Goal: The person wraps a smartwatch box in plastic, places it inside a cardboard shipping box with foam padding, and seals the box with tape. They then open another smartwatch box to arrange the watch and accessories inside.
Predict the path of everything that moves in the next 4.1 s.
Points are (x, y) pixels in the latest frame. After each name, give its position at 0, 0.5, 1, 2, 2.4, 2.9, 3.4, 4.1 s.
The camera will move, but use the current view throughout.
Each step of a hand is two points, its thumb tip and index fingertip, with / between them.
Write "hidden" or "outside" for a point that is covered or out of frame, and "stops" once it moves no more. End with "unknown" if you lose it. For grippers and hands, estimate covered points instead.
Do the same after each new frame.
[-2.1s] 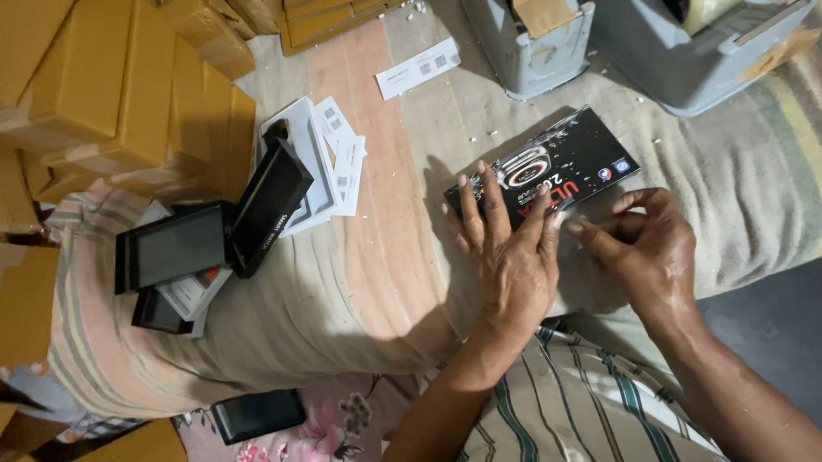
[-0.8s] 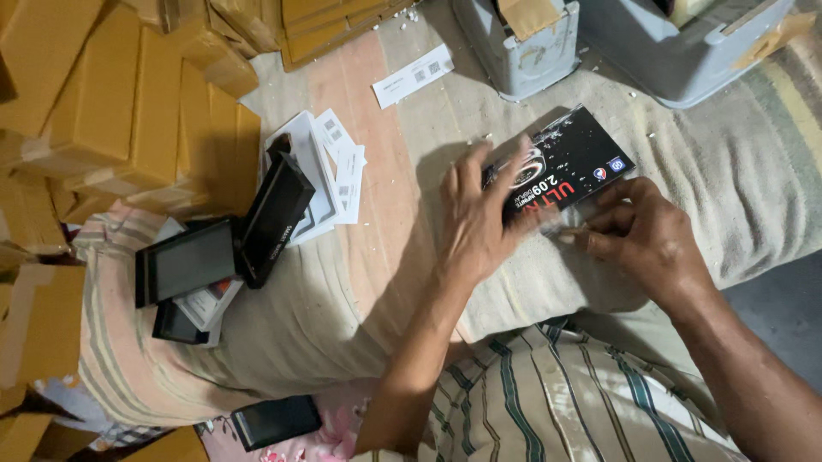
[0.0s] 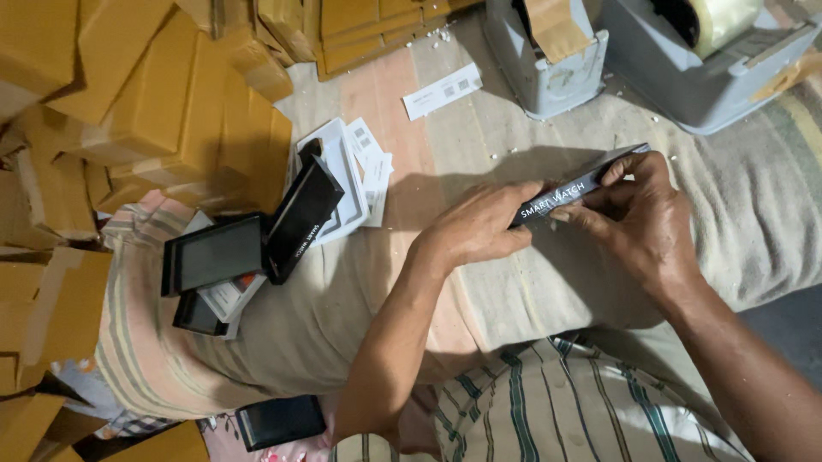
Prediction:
black smartwatch box: (565, 191) (581, 165) (583, 162) (581, 175) (579, 178) (571, 179) (564, 180) (568, 191)
left hand: (529, 234)/(546, 183) (593, 176)/(570, 167) (583, 181)/(560, 170) (559, 194)/(545, 189) (551, 186)/(552, 174) (552, 194)/(531, 187) (536, 200)/(514, 196) (523, 227)/(506, 215)
right hand: (568, 210)/(613, 182) (592, 189)/(647, 155) (596, 178)/(606, 133) (591, 195)/(600, 157) (555, 211)/(600, 161) (561, 197)/(573, 156) (560, 188)/(560, 152) (557, 209)/(547, 191)

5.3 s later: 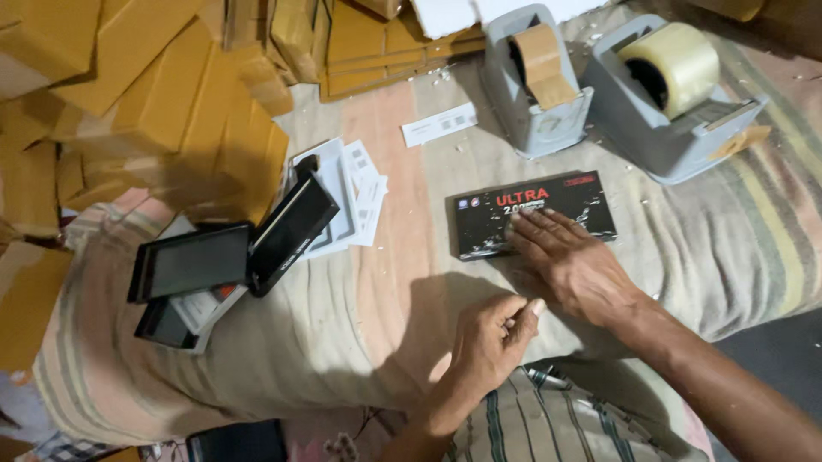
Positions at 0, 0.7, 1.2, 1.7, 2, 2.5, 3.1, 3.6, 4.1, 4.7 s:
strip of clear tape: hidden hidden (761, 54) (755, 131) (758, 134) (783, 137) (688, 245) (571, 253) (559, 249) (562, 252)
left hand: (535, 304)/(528, 318) (706, 21)/(679, 67) (708, 40)/(686, 79) (696, 123)/(699, 150) (742, 127)/(724, 167) (774, 126)/(751, 158) (674, 247)/(669, 228) (543, 257)/(537, 238) (536, 252)/(533, 226) (526, 234)/(507, 204)
right hand: (531, 267)/(513, 231) (754, 73)/(767, 46) (799, 43)/outside (809, 125)/outside (809, 130)/outside (777, 145)/(802, 125) (696, 256)/(717, 227) (565, 265)/(589, 263) (550, 260)/(574, 265) (553, 259)/(579, 262)

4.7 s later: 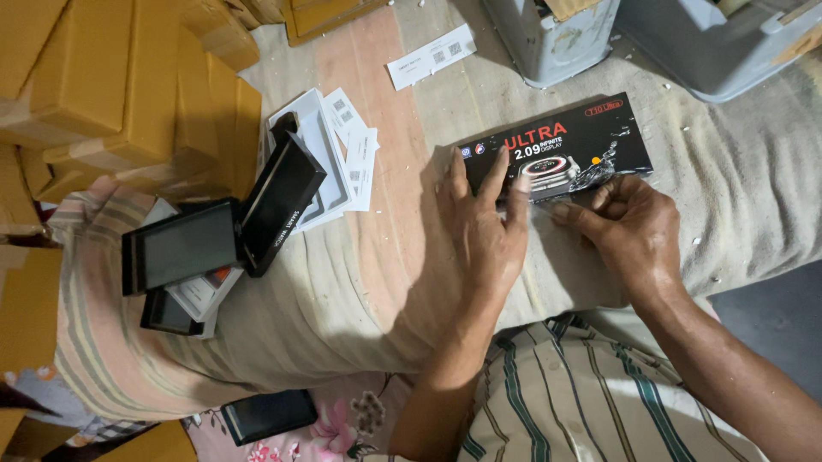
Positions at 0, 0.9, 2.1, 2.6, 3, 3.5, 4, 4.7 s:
black smartwatch box: (552, 153) (565, 153) (565, 141) (555, 146) (558, 142) (562, 149) stops
left hand: (532, 184)/(509, 150) (522, 220)/(528, 141) (551, 167)/(531, 148) (533, 183)/(510, 168) (535, 173)/(510, 163) (528, 184)/(501, 181) (508, 202)/(489, 189) (505, 187)/(487, 181)
right hand: (564, 209)/(595, 211) (574, 222)/(602, 197) (589, 165)/(644, 122) (557, 169)/(554, 129) (572, 161)/(550, 130) (569, 162)/(568, 149) (522, 195)/(527, 168) (527, 188)/(555, 151)

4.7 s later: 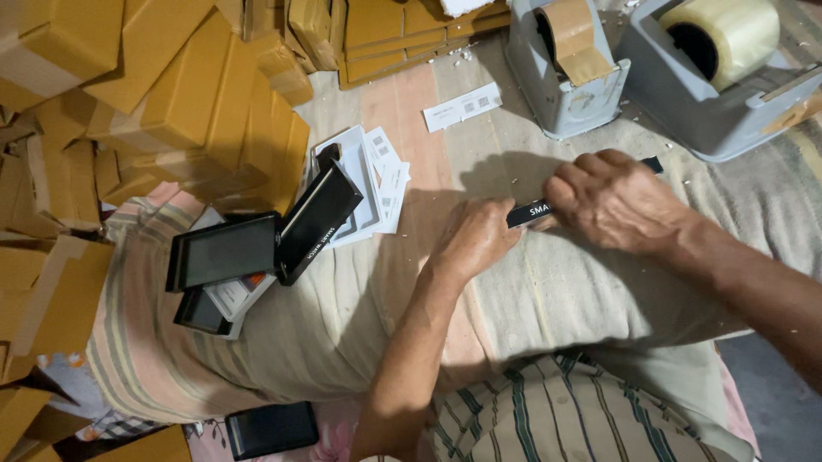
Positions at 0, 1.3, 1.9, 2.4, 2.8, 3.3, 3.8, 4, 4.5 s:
black smartwatch box: (578, 196) (588, 204) (581, 242) (578, 232) (566, 241) (573, 236) (582, 230) (580, 214) (558, 227)
left hand: (521, 224)/(506, 218) (555, 232)/(528, 220) (555, 311)/(511, 210) (520, 297)/(450, 214) (523, 293)/(457, 213) (526, 290)/(477, 210) (524, 280)/(497, 218) (518, 250)/(497, 214) (536, 276)/(496, 208)
right hand: (541, 224)/(568, 195) (572, 210)/(577, 199) (571, 297)/(567, 211) (479, 269)/(487, 201) (575, 223)/(607, 171) (534, 230)/(546, 208) (546, 284)/(541, 218) (524, 259)/(509, 214) (589, 274)/(595, 180)

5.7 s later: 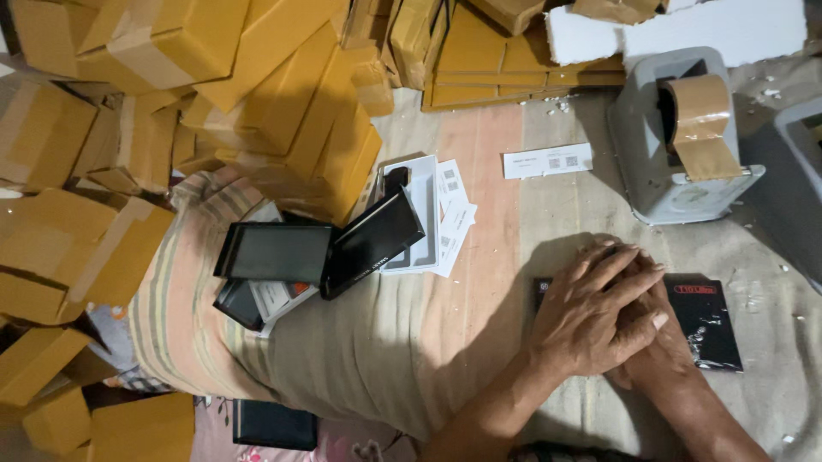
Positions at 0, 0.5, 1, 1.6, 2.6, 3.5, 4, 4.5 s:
black smartwatch box: (638, 323) (634, 316) (623, 311) (764, 328) outside outside stops
left hand: (658, 322)/(650, 275) (654, 331)/(634, 272) (625, 362)/(579, 274) (596, 349)/(577, 315) (594, 340)/(586, 308) (597, 316)/(587, 284) (582, 307)/(578, 284) (575, 293)/(576, 288)
right hand: (645, 284)/(612, 255) (591, 326)/(581, 262) (597, 356)/(623, 268) (759, 403)/(783, 302) (736, 387)/(805, 315) outside outside/(805, 2) outside

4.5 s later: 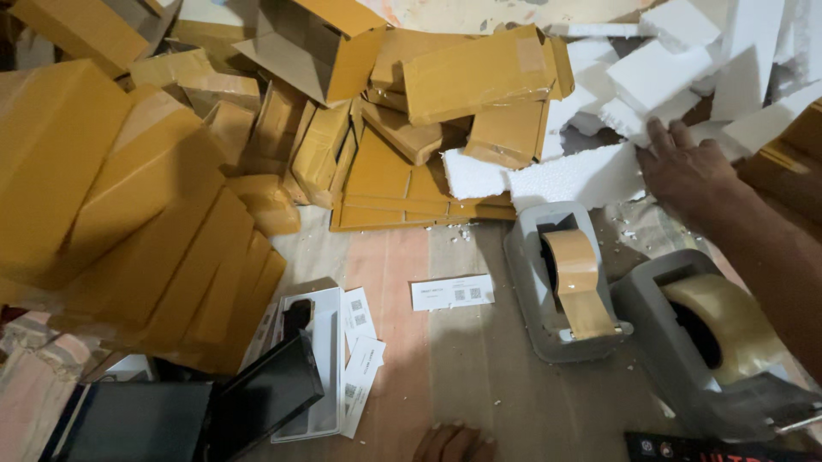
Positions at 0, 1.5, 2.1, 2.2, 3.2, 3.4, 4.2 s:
white foam piece: (700, 136) outside outside outside outside stops
yellow-brown cardboard shipping box: (312, 45) (319, 58) (344, 82) (373, 109) outside outside outside
left hand: (487, 441)/(487, 438) (373, 109)/(356, 86) (327, 121)/(314, 113) (307, 175)/(300, 178) outside outside outside
right hand: (664, 186)/(643, 151) (436, 416)/(440, 410) (439, 414)/(435, 404) (438, 400)/(436, 392) (475, 374)/(501, 311) (547, 404)/(510, 377) outside

